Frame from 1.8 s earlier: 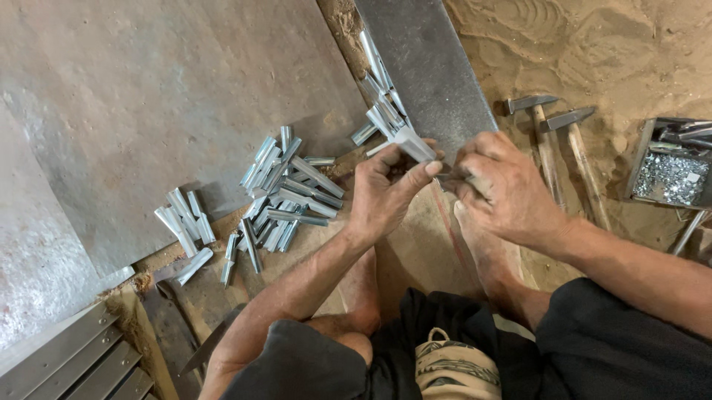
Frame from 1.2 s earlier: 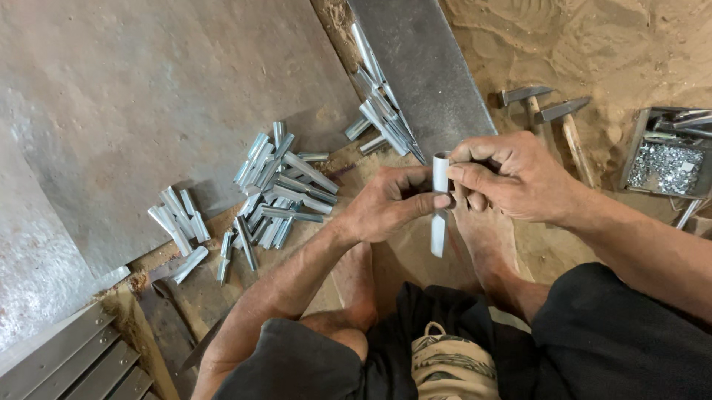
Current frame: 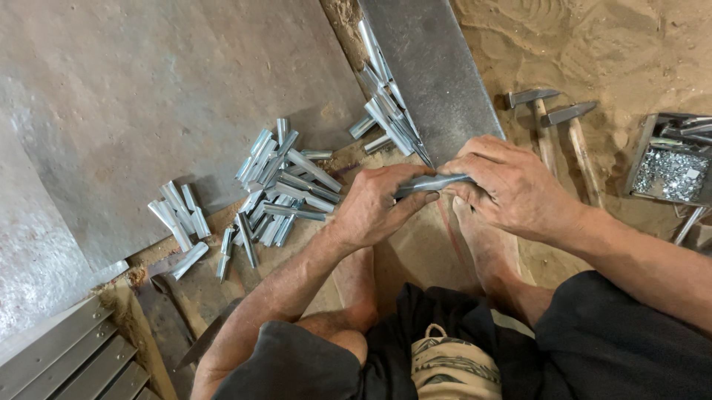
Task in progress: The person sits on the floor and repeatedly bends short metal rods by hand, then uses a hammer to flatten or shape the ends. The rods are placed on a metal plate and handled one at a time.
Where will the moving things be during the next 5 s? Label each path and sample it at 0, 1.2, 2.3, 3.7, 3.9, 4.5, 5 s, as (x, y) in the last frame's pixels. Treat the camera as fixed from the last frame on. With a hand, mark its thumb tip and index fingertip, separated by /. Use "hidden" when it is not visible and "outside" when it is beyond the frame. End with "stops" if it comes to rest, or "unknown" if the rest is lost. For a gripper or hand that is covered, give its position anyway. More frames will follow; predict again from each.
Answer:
small dark metal punch: hidden (522, 176) hidden hidden hidden hidden (481, 159)
notched silver metal piece: hidden (351, 139) (421, 179) (435, 187) (425, 187) (400, 193) hidden
left hand: (433, 196)/(433, 173) (339, 148)/(336, 135) (417, 197)/(415, 170) (429, 199)/(428, 174) (423, 198)/(425, 177) (390, 203)/(390, 186) (324, 116)/(314, 104)
right hand: (452, 193)/(445, 173) (502, 184)/(498, 171) (445, 194)/(433, 167) (450, 199)/(444, 177) (443, 200)/(436, 179) (426, 201)/(415, 180) (461, 172)/(456, 147)

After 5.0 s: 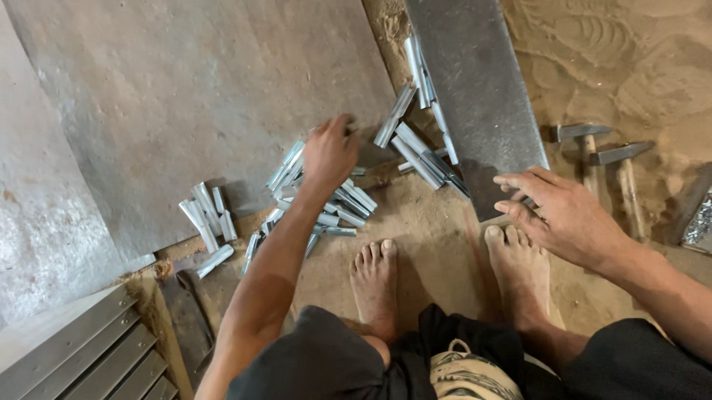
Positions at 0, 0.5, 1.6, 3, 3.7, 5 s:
small dark metal punch: (525, 200) hidden hidden (525, 207) (543, 195) hidden
notched silver metal piece: (394, 117) (441, 163) (486, 204) hidden hidden hidden
notched silver metal piece: hidden hidden hidden hidden (409, 144) (505, 197)
left hand: (360, 133)/(352, 119) (412, 166)/(410, 160) (463, 224)/(469, 182) (411, 152)/(422, 140) (396, 157)/(380, 160) (489, 206)/(496, 184)
right hand: (502, 212)/(499, 184) (513, 212)/(529, 144) (516, 219)/(512, 196) (509, 224)/(505, 191) (515, 204)/(518, 170) (520, 214)/(517, 188)

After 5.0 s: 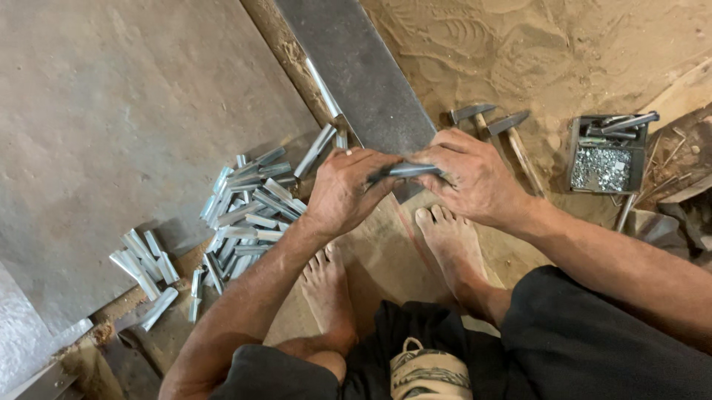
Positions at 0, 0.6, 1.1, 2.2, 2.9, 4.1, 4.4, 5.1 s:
small dark metal punch: hidden hidden hidden (464, 160) hidden hidden (436, 168) (453, 158)
notched silver metal piece: hidden hidden hidden (318, 166) (400, 193) (387, 201) (263, 151) (231, 138)
notched silver metal piece: (315, 150) (315, 150) (315, 150) (315, 150) (315, 150) (315, 150) (315, 150) (338, 149)
left hand: (396, 183)/(396, 162) (401, 185)/(400, 163) (407, 195)/(403, 174) (324, 169)/(333, 172) (396, 204)/(396, 182) (380, 214)/(380, 193) (258, 183)/(244, 171) (320, 169)/(321, 158)
right hand: (421, 183)/(411, 161) (432, 184)/(424, 149) (420, 193)/(414, 177) (445, 159)/(440, 137) (420, 202)/(409, 181) (414, 206)/(414, 196) (425, 168)/(421, 122) (444, 182)/(440, 147)

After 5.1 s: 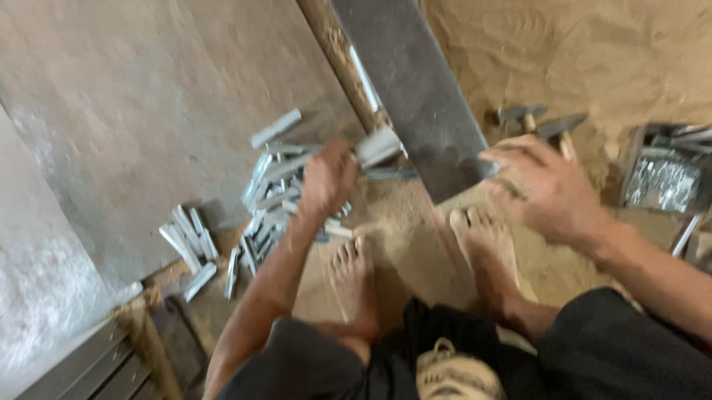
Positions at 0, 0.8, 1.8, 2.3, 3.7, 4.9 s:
small dark metal punch: (495, 167) hidden hidden (466, 188) hidden hidden
notched silver metal piece: (376, 147) (431, 201) (412, 211) hidden hidden hidden
notched silver metal piece: (381, 160) (381, 160) (381, 160) (381, 160) (424, 201) (401, 199)
left hand: (356, 165)/(358, 154) (427, 208)/(430, 188) (414, 221)/(417, 196) (322, 176)/(307, 153) (417, 213)/(414, 194) (388, 213)/(383, 190)
right hand: (483, 191)/(482, 155) (447, 206)/(447, 193) (438, 222)/(432, 200) (452, 206)/(449, 175) (434, 211)/(438, 197) (425, 222)/(418, 177)

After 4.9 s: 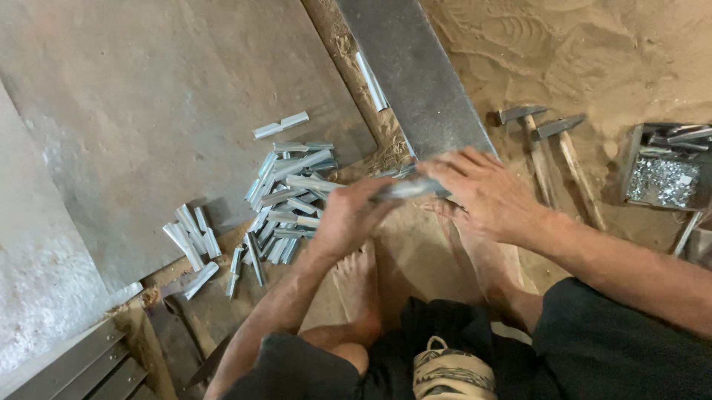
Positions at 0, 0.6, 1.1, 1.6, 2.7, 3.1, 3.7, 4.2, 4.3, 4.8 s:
small dark metal punch: hidden (489, 169) hidden hidden (556, 130) (595, 147) (655, 172) (706, 193) hidden hidden
notched silver metal piece: (407, 189) (320, 128) (320, 128) (320, 128) (320, 128) hidden hidden hidden hidden hidden
notched silver metal piece: hidden (402, 172) (422, 206) (430, 197) (338, 165) hidden hidden hidden hidden hidden
notched silver metal piece: (370, 81) (370, 81) (370, 81) (370, 81) (370, 81) (371, 95) (369, 105) (377, 124) (372, 125) (346, 136)
left hand: (394, 205)/(390, 182) (392, 177)/(392, 168) (412, 221)/(419, 195) (422, 210)/(423, 191) (338, 143)/(328, 120) (380, 86)/(374, 61) (371, 113)/(351, 81) (382, 110)/(368, 89) (380, 99)/(367, 96) (362, 129)/(351, 135)
right hand: (432, 210)/(425, 166) (478, 185)/(475, 156) (447, 225)/(432, 192) (454, 205)/(446, 186) (537, 124)/(541, 110) (649, 182)/(660, 172) (640, 189)/(646, 181) outside/(707, 165) outside/(708, 161) (507, 121)/(500, 122)

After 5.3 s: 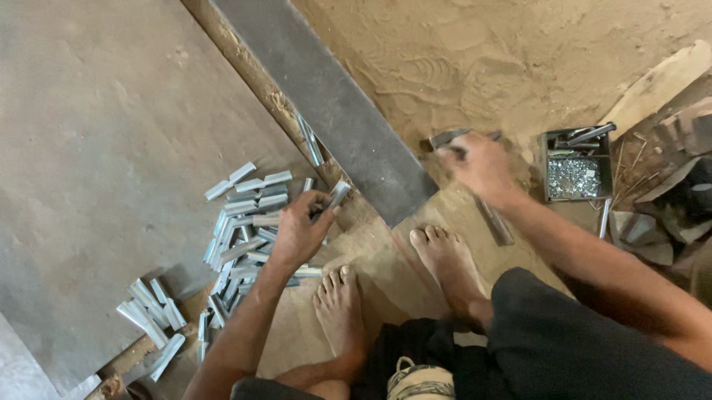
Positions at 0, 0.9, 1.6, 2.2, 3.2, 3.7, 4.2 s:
wooden-handled hammer: (493, 142) (531, 164) (439, 209) (465, 183) (447, 189) (437, 192) (447, 186)
notched silver metal piece: (330, 200) (365, 207) (367, 207) (369, 186) (372, 189) stops
left hand: (336, 208)/(328, 198) (376, 214)/(368, 198) (378, 214)/(366, 197) (382, 195)/(370, 176) (382, 199)/(370, 183) stops
right hand: (431, 150)/(438, 141) (526, 177)/(546, 181) (451, 225)/(471, 215) (481, 208)/(503, 217) (456, 208)/(485, 213) (457, 214)/(481, 213) (459, 204)/(484, 209)

